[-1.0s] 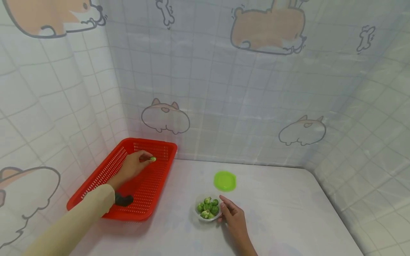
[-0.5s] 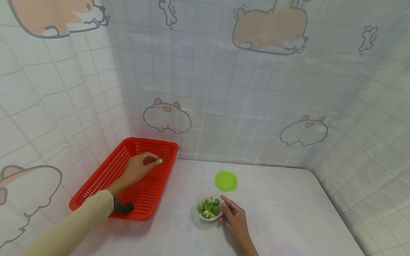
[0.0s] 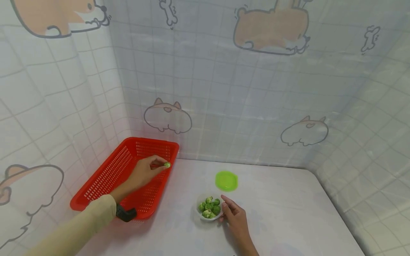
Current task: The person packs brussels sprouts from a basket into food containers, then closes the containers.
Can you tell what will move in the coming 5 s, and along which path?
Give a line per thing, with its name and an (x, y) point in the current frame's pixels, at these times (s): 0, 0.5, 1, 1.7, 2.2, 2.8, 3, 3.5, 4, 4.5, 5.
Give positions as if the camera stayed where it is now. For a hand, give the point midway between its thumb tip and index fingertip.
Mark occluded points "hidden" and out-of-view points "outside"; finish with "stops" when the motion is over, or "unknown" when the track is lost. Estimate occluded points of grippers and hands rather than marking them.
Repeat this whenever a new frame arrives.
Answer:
small green brussels sprout: (167, 165) (178, 172) (189, 181) (202, 191) (210, 196) (211, 199) stops
left hand: (161, 167) (172, 175) (182, 183) (196, 193) (204, 198) (206, 202) (207, 203) (207, 203) (204, 197) (205, 195) (211, 186)

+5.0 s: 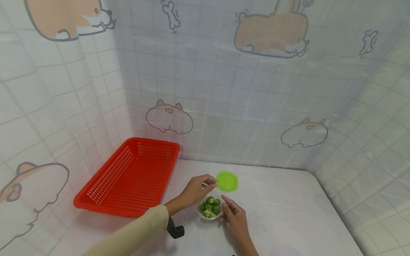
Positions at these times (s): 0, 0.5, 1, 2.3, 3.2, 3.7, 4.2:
round green plastic lid: (227, 182) (227, 182) (227, 182) (223, 178) (212, 190) (210, 201) (209, 203)
left hand: (211, 186) (212, 174) (209, 173) (210, 174) (198, 187) (194, 197) (193, 197)
right hand: (217, 201) (227, 196) (234, 183) (230, 180) (221, 192) (218, 202) (217, 202)

